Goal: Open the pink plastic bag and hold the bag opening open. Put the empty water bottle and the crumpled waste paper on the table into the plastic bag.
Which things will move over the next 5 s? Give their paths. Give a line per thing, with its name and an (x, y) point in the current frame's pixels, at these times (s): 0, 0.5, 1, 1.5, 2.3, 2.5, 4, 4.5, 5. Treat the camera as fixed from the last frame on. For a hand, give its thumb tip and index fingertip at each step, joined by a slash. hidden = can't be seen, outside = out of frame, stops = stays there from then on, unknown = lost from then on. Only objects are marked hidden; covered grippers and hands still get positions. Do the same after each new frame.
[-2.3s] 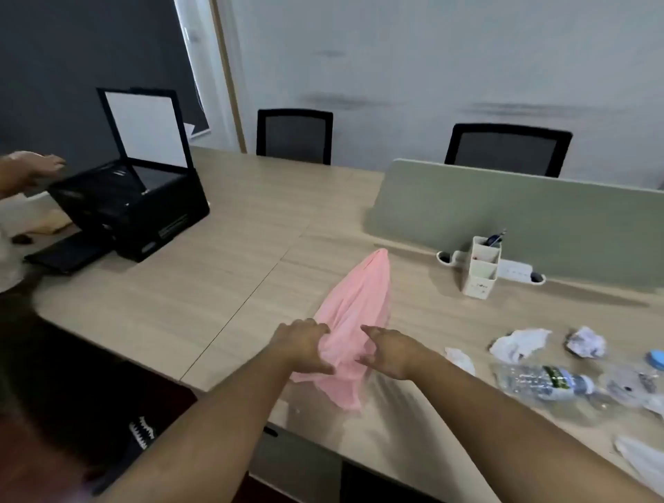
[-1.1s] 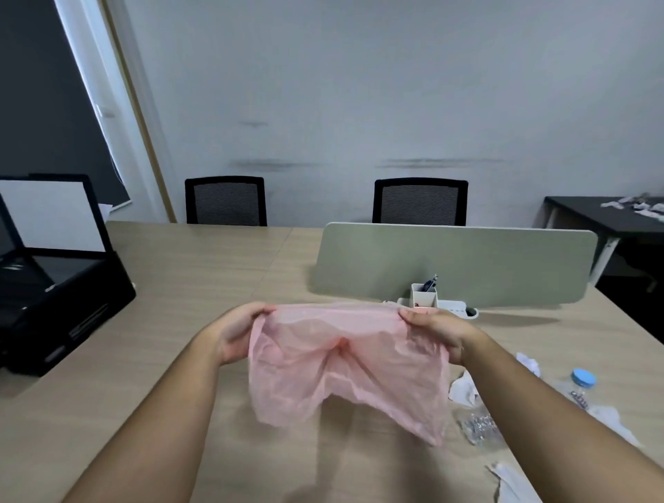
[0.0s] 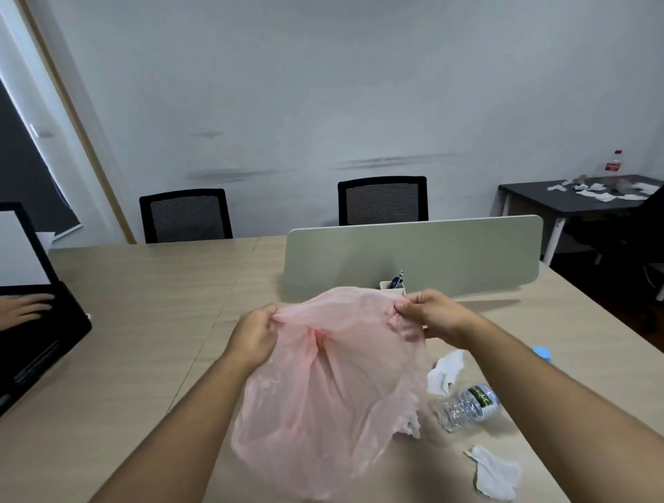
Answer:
pink plastic bag: (332, 389) (339, 415) (376, 419) (362, 423) (379, 397) (352, 399) (353, 411) (337, 394) (346, 394)
left hand: (264, 323)/(284, 326) (360, 360)/(354, 319) (302, 320)/(322, 303) (301, 377)/(317, 328) (289, 304)/(301, 304) (251, 335)/(268, 334) (299, 372)/(305, 338) (291, 319)/(315, 297) (330, 339)/(340, 312)
right hand: (394, 306)/(392, 319) (361, 307)/(365, 320) (411, 358)/(418, 352) (390, 326)/(397, 339) (410, 334)/(414, 342) (410, 332)/(406, 340) (389, 315)/(379, 323) (396, 330)/(390, 321) (471, 412)/(451, 387)

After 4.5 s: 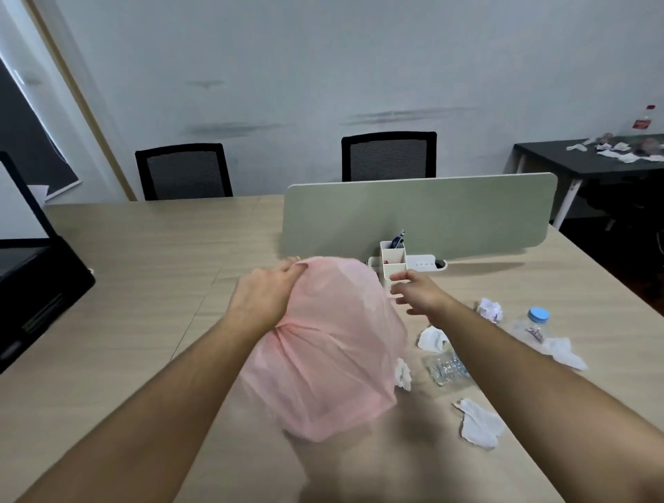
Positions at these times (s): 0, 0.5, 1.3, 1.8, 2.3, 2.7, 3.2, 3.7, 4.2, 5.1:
pink plastic bag: (330, 347) (341, 349) (369, 322) (363, 340) (362, 346) (370, 352) (372, 351) (371, 336) (373, 340) (365, 345)
clear bottle with green label and white cap: (448, 368) (454, 357) (403, 361) (376, 363) stops
small crumpled white tissue: (403, 374) (403, 374) (403, 374) (419, 372) (392, 330) (382, 340) hidden hidden hidden hidden
folded white tissue: (479, 423) (479, 423) (479, 423) (479, 423) (479, 423) (479, 423) (463, 389) (385, 330) stops
left hand: (285, 274)/(311, 253) (326, 295)/(337, 270) (352, 298)/(365, 264) (354, 303)/(364, 271) (358, 316)/(368, 285) (369, 323)/(374, 295) (372, 321)/(377, 296) (358, 302)/(367, 273) (361, 308)/(367, 280) (351, 307)/(359, 273)
right hand: (394, 289)/(388, 280) (464, 369)/(446, 345) (358, 358)/(355, 345) (418, 362)/(410, 355) (403, 339)/(387, 329) (427, 374)/(413, 348) (458, 390)/(454, 395) (403, 327)/(400, 319) (439, 351)/(429, 341) (405, 357)/(415, 353)

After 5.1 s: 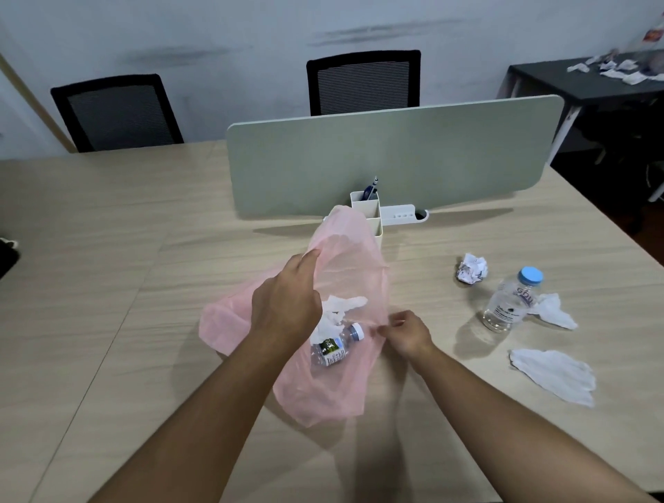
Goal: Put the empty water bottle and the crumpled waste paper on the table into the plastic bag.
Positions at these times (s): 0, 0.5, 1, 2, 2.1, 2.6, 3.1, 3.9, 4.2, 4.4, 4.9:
pink plastic bag: (327, 322) (350, 292) (413, 290) (413, 291) (413, 290) (421, 290) (423, 292) (431, 290) (426, 288) stops
clear bottle with blue cap: (510, 301) (510, 301) (510, 301) (426, 273) (411, 283) stops
large flat white tissue: (555, 374) (555, 374) (555, 374) (555, 374) (555, 374) (555, 374) (486, 340) (441, 308) stops
wrinkled white tissue: (553, 310) (553, 310) (553, 310) (553, 310) (553, 310) (553, 310) (553, 310) (528, 305) (508, 319) (465, 287) (401, 276)
left hand: (302, 284)/(313, 239) (301, 269)/(312, 221) (383, 266)/(400, 225) (391, 266)/(410, 222) (389, 267)/(408, 222) (400, 270)/(420, 229) (405, 273)/(427, 232) (412, 269)/(427, 227) (401, 266)/(422, 225) (401, 261)/(421, 218) (397, 260)/(418, 218)
right hand: (376, 328)/(388, 321) (416, 291)/(418, 298) (468, 310)/(465, 304) (454, 262)/(463, 263) (431, 282)/(437, 275) (535, 339)/(529, 322) (505, 338)/(501, 340) (538, 322)/(525, 298) (520, 323)/(515, 322) (483, 295)/(480, 293) (495, 269)/(480, 269)

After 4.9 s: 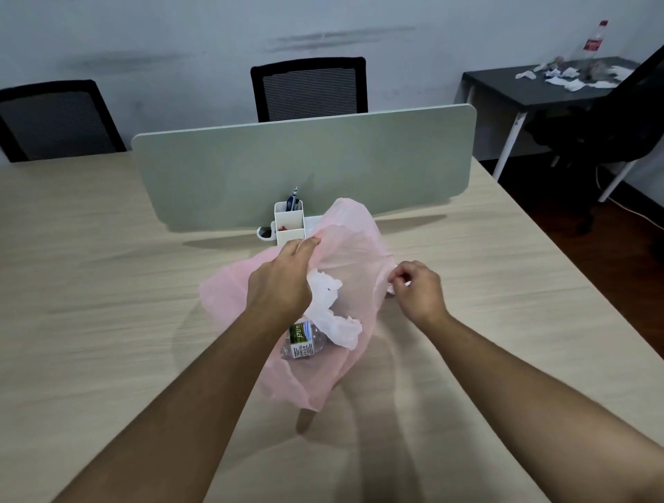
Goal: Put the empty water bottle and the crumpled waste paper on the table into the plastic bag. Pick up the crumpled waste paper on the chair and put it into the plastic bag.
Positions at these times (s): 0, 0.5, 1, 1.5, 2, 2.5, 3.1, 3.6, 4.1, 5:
pink plastic bag: (320, 303) (319, 300) (318, 303) (304, 304) (296, 297) (309, 227) (378, 227) (407, 285) (392, 318) (392, 318)
crumpled paper ball: (392, 287) (394, 282) (392, 289) (336, 307) (269, 328) hidden hidden hidden hidden hidden
left hand: (292, 277)/(314, 232) (292, 273)/(311, 228) (290, 277)/(309, 230) (268, 284)/(285, 233) (245, 286)/(247, 235) (193, 238)/(200, 173) (255, 214)/(261, 145) (303, 304)/(328, 235) (341, 347)/(381, 280) outside
right hand: (403, 281)/(389, 281) (388, 297)/(385, 287) (404, 298)/(396, 295) (362, 314)/(356, 309) (367, 318)/(365, 304) (406, 188)/(415, 173) (543, 184)/(531, 143) (518, 306)/(493, 262) (519, 351)/(511, 309) outside

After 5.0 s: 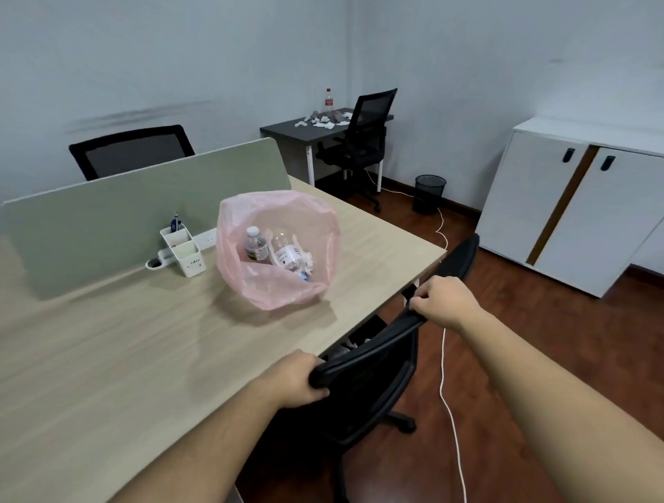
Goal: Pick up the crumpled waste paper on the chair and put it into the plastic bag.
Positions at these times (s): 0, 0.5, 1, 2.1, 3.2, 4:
black mesh office chair: (384, 358) (465, 412) (547, 465) (509, 431) stops
crumpled white paper scraps: hidden (425, 428) (425, 428) (455, 426) (454, 379) (303, 248)
white tissue strip: hidden (459, 442) (459, 442) (484, 456) (479, 414) (331, 235)
left hand: (328, 389)/(327, 382) outside/(471, 460) outside (435, 447)/(455, 427) (442, 373)/(451, 381) (287, 248)/(294, 246)
right hand: (414, 301)/(419, 314) (567, 356)/(556, 378) outside/(646, 409) (464, 476)/(460, 473) (480, 420)/(479, 420) (339, 248)/(330, 243)

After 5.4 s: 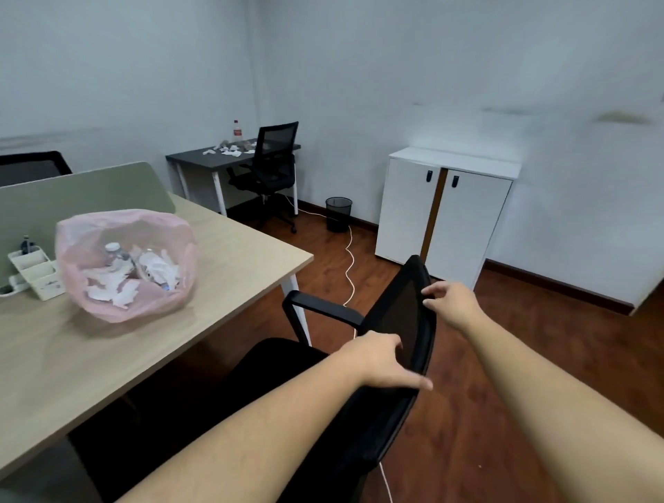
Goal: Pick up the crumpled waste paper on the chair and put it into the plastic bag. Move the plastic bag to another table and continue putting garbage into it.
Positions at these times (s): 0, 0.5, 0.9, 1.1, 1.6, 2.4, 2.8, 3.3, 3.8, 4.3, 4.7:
pink plastic bag: (127, 264) (127, 264) (127, 264) (127, 264) (127, 264) (127, 264) (136, 263) (138, 232) (231, 192) (326, 159) (320, 172)
black mesh office chair: (353, 384) (319, 407) (259, 406) (247, 396) (216, 381) (237, 311) (237, 311) (237, 311) (237, 311) hidden hidden
left hand: (433, 378)/(398, 350) (361, 383)/(353, 355) (256, 376)/(239, 364) (231, 360)/(199, 353) (191, 324)/(165, 326) (93, 298)/(85, 288) (92, 279)/(57, 286) (65, 239)/(67, 246) (176, 177)/(180, 182) (285, 153)/(286, 158) (286, 162)/(285, 167)
right hand: (425, 303)/(420, 297) (384, 298)/(381, 302) (303, 305)/(311, 321) (269, 298)/(278, 313) (233, 275)/(238, 288) (198, 257)/(202, 260) (185, 247)/(204, 247) (201, 216)/(196, 222) (285, 166)/(278, 170) (372, 146)/(366, 151) (359, 157)/(353, 161)

